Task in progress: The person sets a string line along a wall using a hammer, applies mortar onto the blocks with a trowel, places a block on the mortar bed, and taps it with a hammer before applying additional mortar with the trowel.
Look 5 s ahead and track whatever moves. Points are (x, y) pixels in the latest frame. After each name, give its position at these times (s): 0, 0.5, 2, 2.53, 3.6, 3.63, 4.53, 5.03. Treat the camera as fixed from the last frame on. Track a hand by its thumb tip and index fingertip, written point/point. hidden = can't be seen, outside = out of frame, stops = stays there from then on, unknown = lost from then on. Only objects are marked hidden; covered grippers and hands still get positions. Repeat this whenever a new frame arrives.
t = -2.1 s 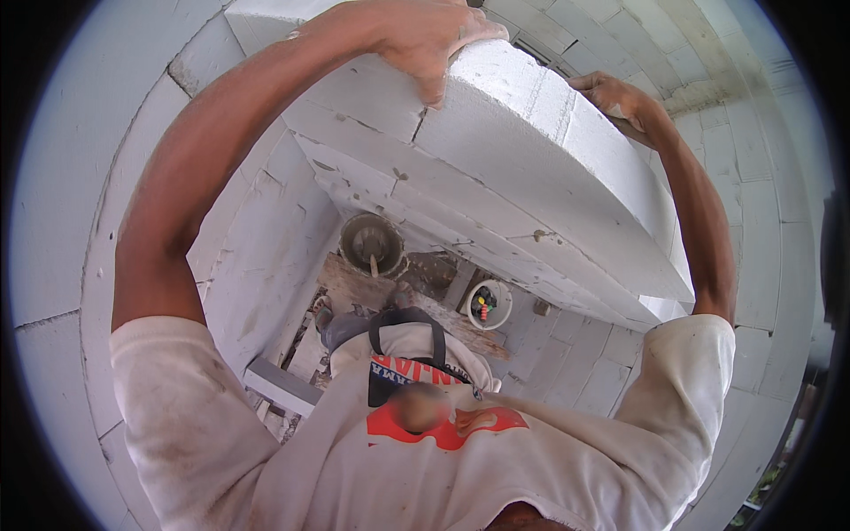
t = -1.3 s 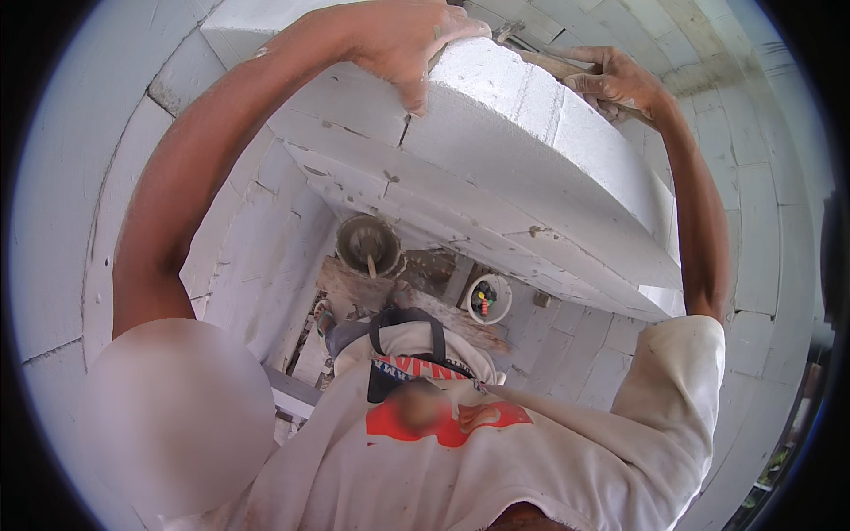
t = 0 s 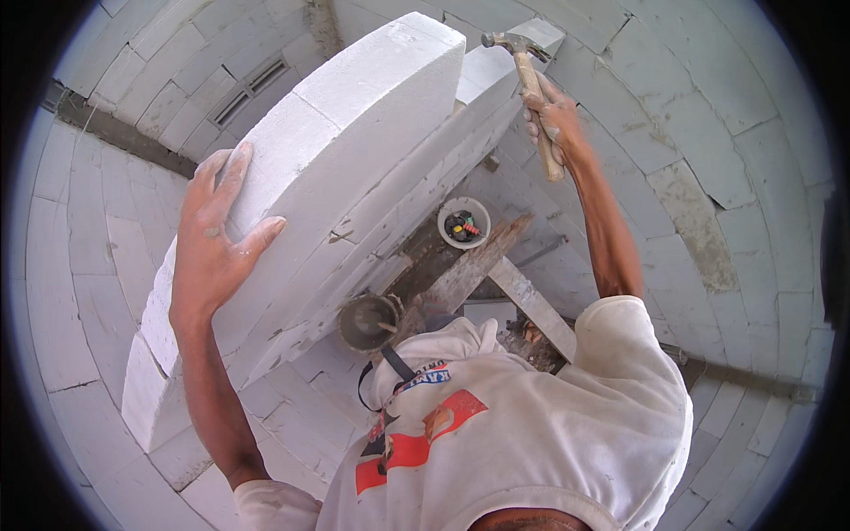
wooden-handled claw hammer: (530, 90) (507, 112) (514, 78) stops
mortar bucket: (368, 323) (368, 323) (368, 323) (368, 323) (374, 362) (373, 365) (310, 422) (313, 420)
pointed masonry trowel: (382, 325) (382, 325) (382, 325) (382, 325) (374, 349) (372, 353) (322, 397) (335, 396)
left hand: (280, 230)/(243, 148) (278, 236)/(243, 150) (398, 364)/(396, 363) (416, 396)/(415, 396) (385, 383)/(379, 384) (382, 387)/(377, 388) (302, 458)/(290, 461) (323, 454)/(311, 464)
right hand: (522, 102)/(524, 79) (505, 122)/(502, 99) (495, 308)/(497, 306) (442, 335)/(440, 331) (398, 346)/(393, 338) (398, 350)/(393, 342) (353, 395)/(340, 384) (367, 416)/(363, 407)

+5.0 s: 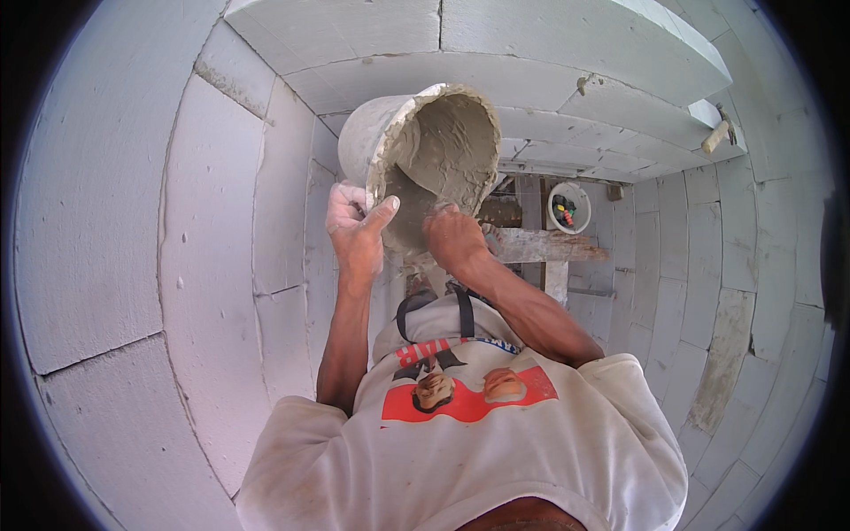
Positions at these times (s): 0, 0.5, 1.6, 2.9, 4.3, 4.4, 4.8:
mortar bucket: (425, 166) (406, 181) (377, 219) (401, 200) (409, 184) (396, 180) (392, 208)
pointed masonry trowel: (433, 186) (403, 231) outside (451, 151) (407, 233) (407, 211) outside
left hand: (395, 203)/(367, 201) (368, 219)/(344, 222) (343, 242)/(359, 230) (362, 190)/(347, 187) (348, 207)/(341, 204) (327, 209)/(325, 205) (334, 225)/(339, 223)
right hand: (436, 233)/(437, 225) (422, 259)/(414, 256) outside (491, 197)/(489, 169) (437, 251)/(418, 262) (445, 239)/(423, 251) (474, 12)/outside

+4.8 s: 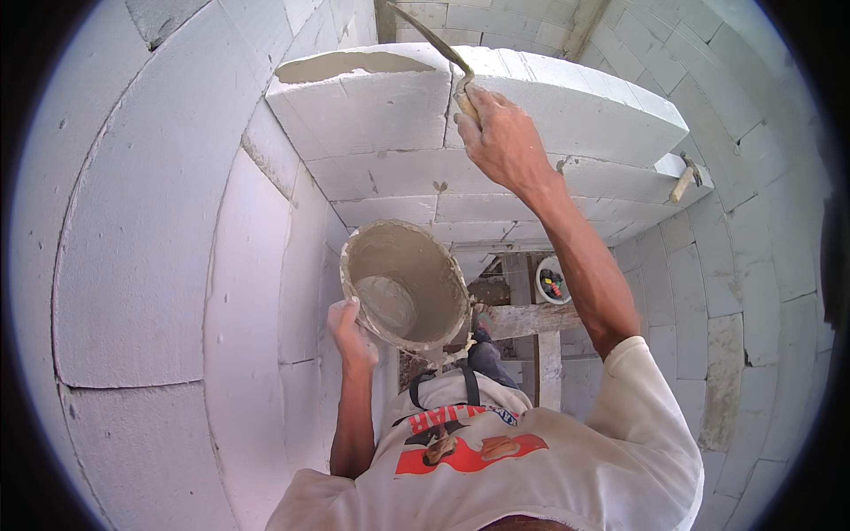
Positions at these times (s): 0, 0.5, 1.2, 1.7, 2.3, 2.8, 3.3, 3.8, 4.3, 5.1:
mortar bucket: (404, 285) (402, 266) (429, 247) (433, 240) (444, 234) (448, 255) (417, 280) (407, 298) (415, 289) (465, 270)
pointed masonry trowel: (452, 60) (447, 253) (430, 217) (433, 242) (451, 223) (417, 289) (460, 217) (506, 54) (591, 107) (474, 230)
left hand: (351, 301)/(354, 300) (356, 279)/(348, 279) (364, 239)/(356, 237) (373, 240)/(363, 237) (399, 261)/(389, 257) (390, 273)/(381, 269) (360, 289)/(356, 288) (368, 301)/(359, 309) (385, 295)/(365, 297) (431, 258)/(422, 243)
right hand: (472, 117)/(472, 90) (482, 288)/(479, 269) (452, 263)/(448, 237) (468, 278)/(458, 253) (455, 275)/(458, 262) (432, 320)/(422, 316) (506, 246)/(484, 250) (562, 84)/(549, 66) (618, 155)/(614, 130) (487, 262)/(491, 238)

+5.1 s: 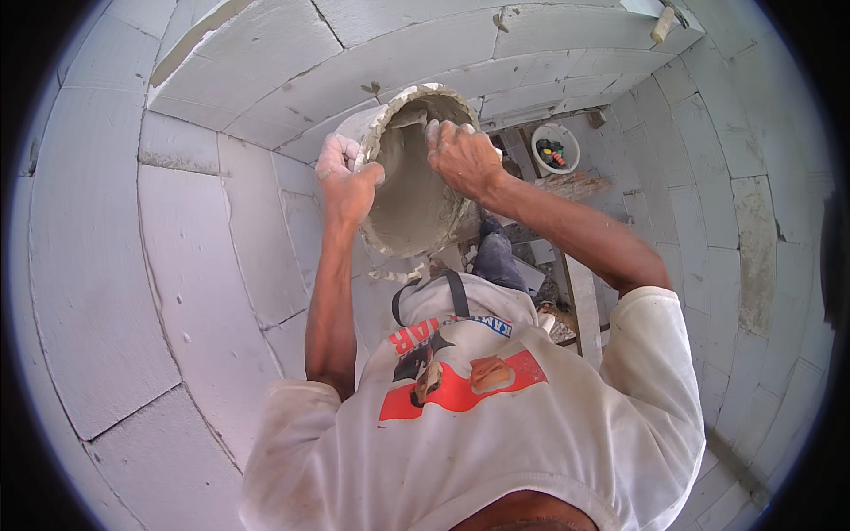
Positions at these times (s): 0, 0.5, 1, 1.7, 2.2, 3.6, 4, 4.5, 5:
mortar bucket: (414, 170) (406, 145) (407, 137) (396, 128) (413, 117) (400, 199) stops
pointed masonry trowel: (420, 122) (426, 147) (415, 102) (395, 108) (425, 135) outside outside outside outside
left hand: (372, 169)/(354, 158) (339, 163)/(318, 152) (337, 157)/(318, 141) (331, 160)/(312, 148) (380, 169)/(361, 165) (356, 225)/(343, 227) (361, 225)/(346, 227) (368, 223)/(354, 225) (370, 223)/(357, 223)
right hand: (447, 152)/(443, 124) (457, 171)/(454, 152) (448, 148)/(445, 139) (433, 148)/(430, 141) (437, 182)/(439, 172) outside outside outside (592, 18)/outside

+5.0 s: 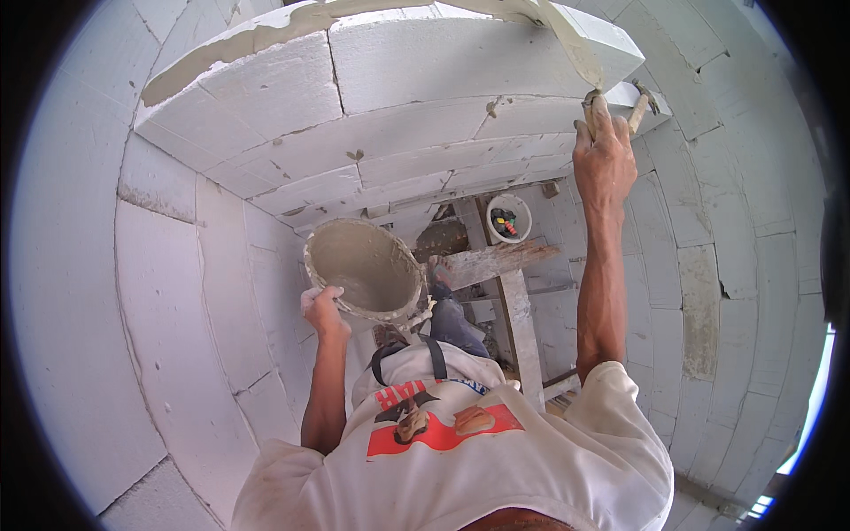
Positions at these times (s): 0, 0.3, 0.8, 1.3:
mortar bucket: (364, 271) (359, 268) (352, 251) (357, 227)
pointed masonry trowel: (584, 66) (498, 98) (344, 193) (357, 197)
left hand: (338, 290)/(324, 288) (330, 295)/(318, 294) (310, 242)/(292, 232) (292, 242)/(274, 229)
right hand: (587, 125)/(595, 100) (502, 161)/(510, 132) (394, 201)/(369, 185) (388, 241)/(384, 227)

